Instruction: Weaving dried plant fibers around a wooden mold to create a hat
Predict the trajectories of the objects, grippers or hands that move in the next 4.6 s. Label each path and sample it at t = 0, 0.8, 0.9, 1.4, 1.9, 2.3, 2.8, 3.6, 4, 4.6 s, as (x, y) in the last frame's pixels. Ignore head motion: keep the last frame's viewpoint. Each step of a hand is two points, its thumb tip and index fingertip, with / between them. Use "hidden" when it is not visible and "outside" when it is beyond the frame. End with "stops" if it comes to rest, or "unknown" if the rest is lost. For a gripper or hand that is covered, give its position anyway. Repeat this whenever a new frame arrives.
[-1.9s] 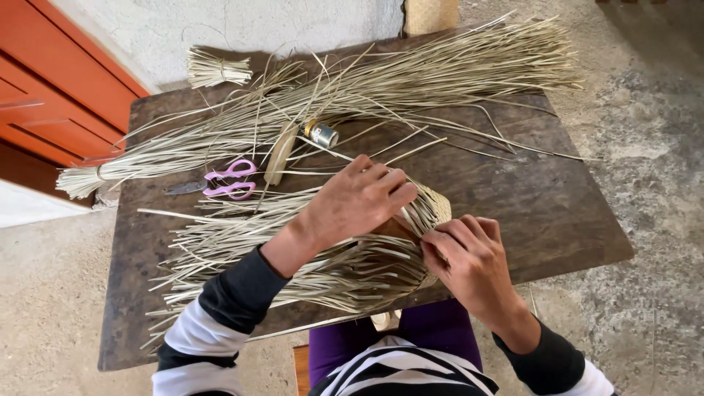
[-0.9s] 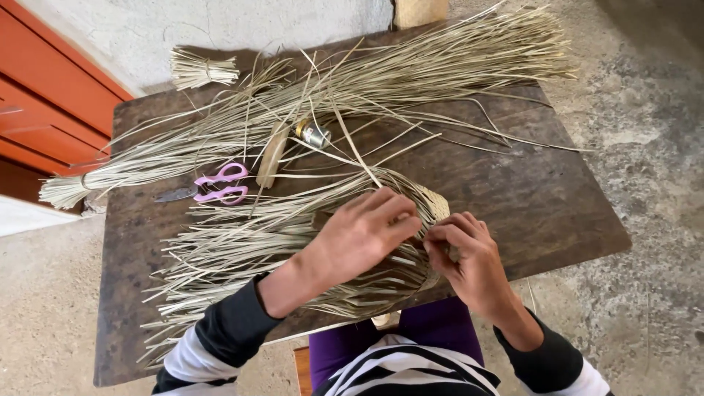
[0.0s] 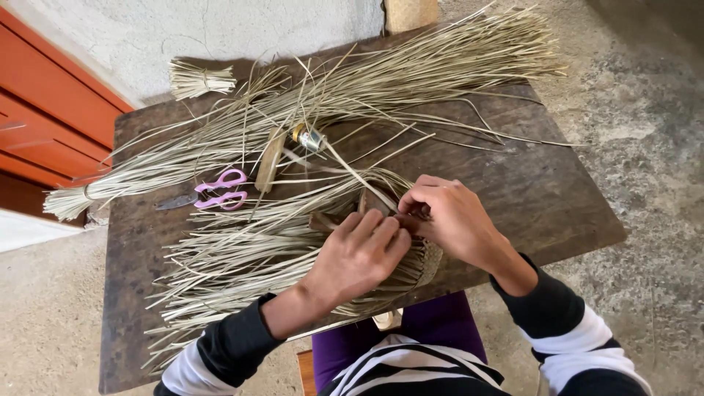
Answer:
partly woven straw hat on wooden mold: (376, 235) (379, 236) (379, 236) (382, 236) (387, 236) (388, 235) (387, 240) (384, 246) (392, 240) (389, 230)
left hand: (395, 229)/(396, 236) (404, 237)/(410, 247) (406, 236)/(409, 245) (439, 232)/(415, 245) (405, 243)/(406, 246) (393, 273)/(395, 272) (423, 328)/(418, 302) (401, 335)/(411, 317) (386, 390)/(390, 392) (426, 250)/(421, 243)
right hand: (397, 221)/(406, 215) (409, 191)/(404, 173) (413, 190)/(408, 174) (426, 223)/(421, 213) (426, 215)/(432, 211) (426, 245)/(418, 241) (428, 287)/(436, 285) (392, 367)/(376, 350) (467, 288)/(458, 283) (429, 225)/(426, 221)

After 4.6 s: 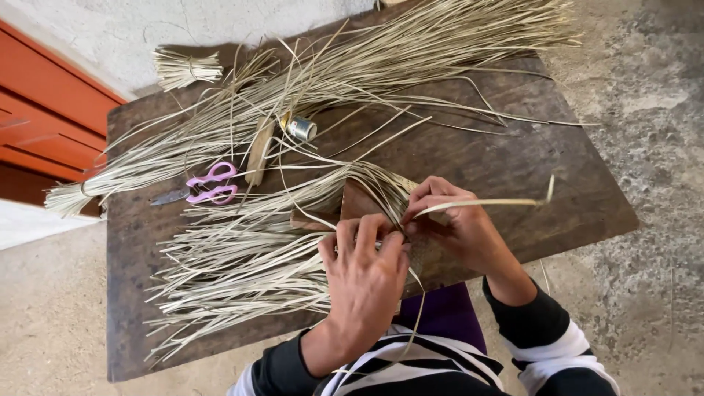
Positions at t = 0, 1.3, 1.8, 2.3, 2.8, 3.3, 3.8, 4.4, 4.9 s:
partly woven straw hat on wooden mold: (365, 231) (360, 230) (360, 230) (364, 234) (356, 234) (351, 234) (353, 241) (365, 241) (356, 247)
left hand: (404, 251)/(397, 245) (393, 250)/(389, 238) (401, 246)/(394, 253) (399, 239)/(395, 251) (380, 246)/(387, 244) (382, 245)/(373, 246) (331, 258)/(324, 255) (360, 272)/(362, 244) (334, 285)/(339, 275)
right hand: (406, 225)/(402, 221) (384, 206)/(401, 204) (443, 246)/(429, 245) (424, 285)/(414, 281) (404, 232)/(408, 234) (399, 247)/(401, 237) (356, 260)/(349, 264) (251, 331)/(239, 316) (399, 288)/(396, 278)

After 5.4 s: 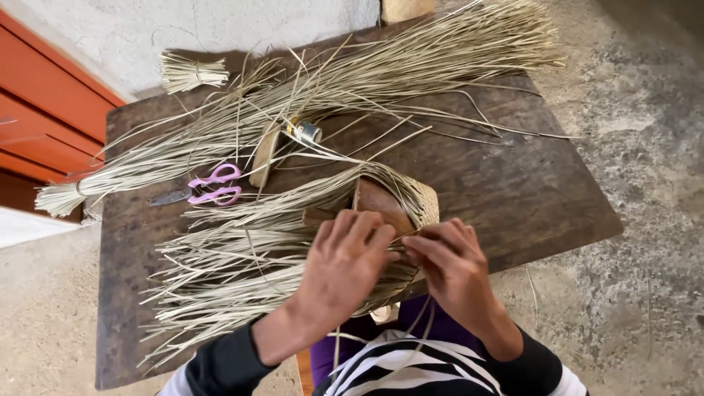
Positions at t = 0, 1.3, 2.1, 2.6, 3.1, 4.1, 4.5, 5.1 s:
partly woven straw hat on wooden mold: (374, 233) (386, 222) (377, 226) (364, 229) (361, 231) (366, 233) (367, 233) (392, 222)
left hand: (398, 251)/(387, 230) (406, 224)/(409, 241) (351, 232)/(354, 236) (352, 233)/(348, 240) (346, 233)/(345, 241) (181, 317)/(184, 267) (352, 236)/(322, 189) (408, 214)/(391, 207)
right hand: (409, 250)/(408, 238) (429, 224)/(425, 223) (409, 227)/(413, 219) (364, 233)/(364, 235) (352, 235)/(351, 244) (374, 223)/(365, 239) (353, 234)/(361, 238) (443, 203)/(438, 198)

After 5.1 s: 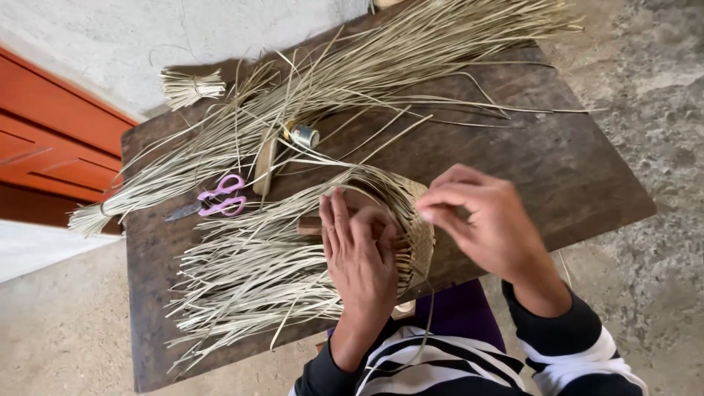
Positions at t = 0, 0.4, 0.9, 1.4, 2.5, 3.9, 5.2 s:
partly woven straw hat on wooden mold: (372, 235) (375, 232) (370, 232) (367, 232) (367, 235) (359, 239) (356, 243)
left hand: (390, 225)/(374, 217) (401, 243)/(395, 231) (399, 251)/(399, 242) (400, 255)/(394, 243) (403, 237)/(399, 241) (406, 239)/(387, 248) (404, 239)/(385, 248)
right hand: (420, 213)/(415, 208) (393, 227)/(394, 221) (391, 213)/(399, 210) (381, 202)/(386, 199) (417, 249)/(413, 245) (470, 273)/(470, 264) (434, 294)/(437, 294)

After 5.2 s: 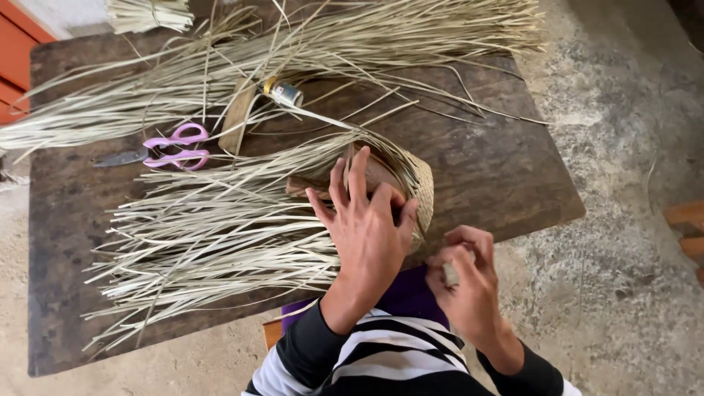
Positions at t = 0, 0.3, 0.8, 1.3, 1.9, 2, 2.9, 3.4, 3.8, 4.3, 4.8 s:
left hand: (416, 205)/(397, 211) (420, 202)/(399, 211) (442, 222)/(405, 211) (416, 236)/(400, 210) (409, 237)/(391, 208) (410, 237)/(390, 206) (402, 207)/(391, 203) (402, 207)/(389, 206) (402, 206)/(395, 206) (401, 203)/(393, 205) (404, 200)/(394, 203)
right hand: (432, 264)/(439, 262) (436, 261)/(440, 246) (333, 314)/(339, 313) (382, 365)/(366, 359) (429, 194)/(426, 201) (439, 197)/(430, 208) (412, 200)/(419, 202) (411, 193)/(419, 198) (407, 207)/(418, 206) (408, 202)/(416, 200) (407, 204)/(415, 200)

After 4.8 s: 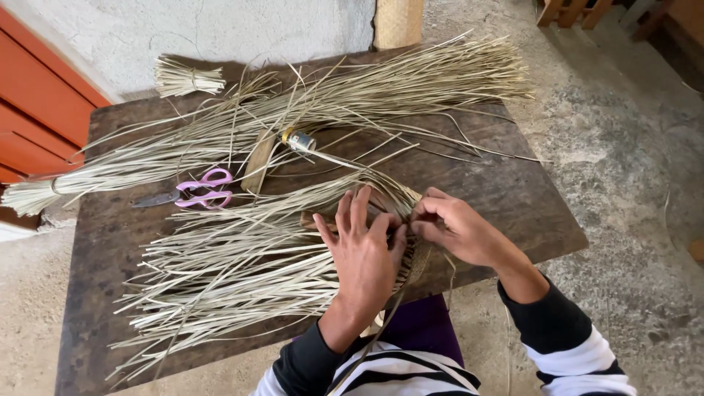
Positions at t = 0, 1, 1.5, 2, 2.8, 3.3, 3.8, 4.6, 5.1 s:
left hand: (403, 229)/(395, 231) (271, 317)/(261, 289) (397, 235)/(399, 229) (391, 234)/(402, 225) (409, 229)/(413, 228) (412, 232)/(415, 228) (414, 229)/(411, 224) (401, 230)/(401, 222) (398, 234)/(394, 222)
right hand: (405, 232)/(414, 229) (208, 322)/(205, 311) (410, 211)/(405, 209) (413, 198)/(415, 204) (407, 193)/(413, 205) (408, 193)/(410, 201) (437, 249)/(429, 225) (411, 206)/(410, 204) (402, 208)/(400, 201)

